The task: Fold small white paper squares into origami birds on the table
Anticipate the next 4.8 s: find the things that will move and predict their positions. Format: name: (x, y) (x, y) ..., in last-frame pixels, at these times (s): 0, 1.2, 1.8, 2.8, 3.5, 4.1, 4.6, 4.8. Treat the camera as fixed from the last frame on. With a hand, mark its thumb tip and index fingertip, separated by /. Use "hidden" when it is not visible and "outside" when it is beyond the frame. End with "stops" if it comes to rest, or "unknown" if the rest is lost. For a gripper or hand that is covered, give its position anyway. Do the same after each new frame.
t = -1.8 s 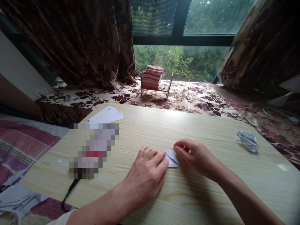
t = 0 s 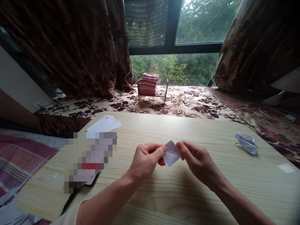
small folded white paper square: (171, 153) (171, 151) (168, 149) (167, 146) (167, 155) (164, 161) (166, 161) (166, 161)
left hand: (170, 147)/(172, 153) (171, 149)/(171, 160) (170, 153)/(174, 157) (161, 141)/(164, 143) (161, 147)/(161, 153) (156, 150)/(154, 150) (165, 164)/(164, 160) (165, 165)/(163, 159)
right hand: (177, 143)/(179, 158) (175, 145)/(176, 156) (173, 149)/(171, 144) (171, 151)/(168, 138) (171, 158)/(171, 164) (170, 159)/(174, 166) (169, 154)/(171, 159) (168, 155)/(170, 161)

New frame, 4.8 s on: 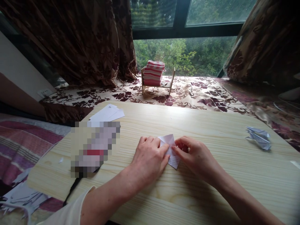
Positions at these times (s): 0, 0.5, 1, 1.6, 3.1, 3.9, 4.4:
small folded white paper square: (171, 151) (167, 153) (169, 154) (168, 155) (169, 156) (165, 159) (165, 157)
left hand: (169, 156)/(167, 150) (159, 149)/(155, 151) (164, 150)/(161, 151) (165, 149)/(164, 154) (165, 151)/(168, 153) (159, 154)/(163, 153) (159, 151)/(159, 155)
right hand: (173, 146)/(175, 152) (172, 148)/(179, 157) (174, 149)/(178, 155) (172, 153)/(173, 157) (173, 153)/(174, 158) (171, 156)/(171, 161) (173, 153)/(173, 158)

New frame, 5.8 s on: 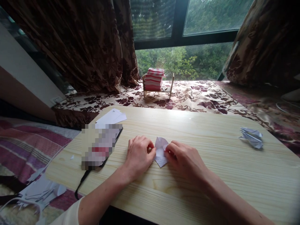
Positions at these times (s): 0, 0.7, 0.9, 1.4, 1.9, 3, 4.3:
small folded white paper square: (161, 152) (162, 153) (162, 153) (162, 151) (165, 155) (167, 156) (165, 158)
left hand: (155, 148)/(153, 150) (157, 147)/(158, 151) (158, 148)/(158, 151) (156, 146)/(158, 149) (159, 149)/(158, 153) (163, 154)/(163, 155) (158, 157)/(161, 158)
right hand: (167, 152)/(168, 155) (167, 151)/(169, 156) (167, 151)/(168, 156) (167, 149)/(168, 154) (167, 148)/(175, 156) (168, 150)/(176, 157) (172, 154)/(166, 157)

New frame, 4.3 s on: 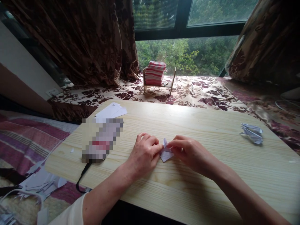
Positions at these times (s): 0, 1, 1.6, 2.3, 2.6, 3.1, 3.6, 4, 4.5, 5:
left hand: (160, 151)/(163, 152) (168, 164)/(173, 154) (175, 168)/(171, 150) (174, 168)/(171, 151) (173, 168)/(171, 153) (171, 168)/(169, 151) (171, 167)/(169, 149) (173, 168)/(168, 151) stops
right hand: (173, 148)/(167, 151) (174, 146)/(169, 147) (176, 140)/(169, 139) (170, 144)/(166, 143) (166, 144)/(165, 146) (165, 146)/(164, 149) (167, 149)/(163, 151) (170, 148)/(166, 148) (171, 149)/(169, 152) (172, 151)/(169, 153)

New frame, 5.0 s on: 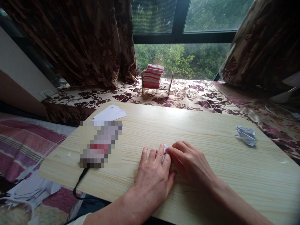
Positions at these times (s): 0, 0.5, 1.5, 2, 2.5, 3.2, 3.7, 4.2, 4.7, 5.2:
small folded white paper square: (165, 153) (169, 153) (164, 154) (164, 154) (163, 154) (163, 156) (165, 158) (165, 156) (165, 155) (163, 147)
left hand: (173, 171)/(169, 155) (174, 171)/(169, 152) (161, 145)/(158, 151) (163, 147)/(159, 153) (160, 148)/(159, 153) (159, 150)/(159, 153) (160, 151)/(159, 155) (161, 152)/(160, 156) (161, 152)/(161, 157) (161, 144)/(163, 146)
right hand: (172, 153)/(169, 156) (182, 150)/(171, 147) (175, 154)/(169, 156) (171, 151)/(169, 154) (168, 149)/(170, 152) (164, 148)/(162, 146) (164, 148)/(163, 152) (165, 146)/(165, 151) (164, 146)/(165, 150) (168, 143)/(168, 149)

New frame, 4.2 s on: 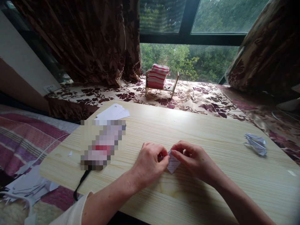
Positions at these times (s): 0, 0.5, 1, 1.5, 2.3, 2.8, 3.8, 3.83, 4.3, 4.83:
small folded white paper square: (172, 162) (172, 160) (171, 152) (169, 157) (172, 156) (174, 156) (176, 159) (176, 158) (184, 145) (181, 146)
left hand: (168, 157)/(167, 161) (168, 157)/(168, 163) (168, 149)/(170, 151) (171, 148)/(174, 151) (171, 150)/(173, 155) (171, 150)/(172, 161) (172, 152)/(173, 161) (172, 152)/(174, 160) (190, 132)/(188, 139) (185, 131)/(180, 141)
right hand: (172, 152)/(171, 156) (172, 151)/(172, 155) (176, 148)/(175, 155) (172, 151)/(173, 159) (172, 149)/(171, 156) (174, 146)/(173, 151) (174, 146)/(175, 154) (176, 144)/(175, 152) (188, 136)/(184, 144) (185, 137)/(184, 148)

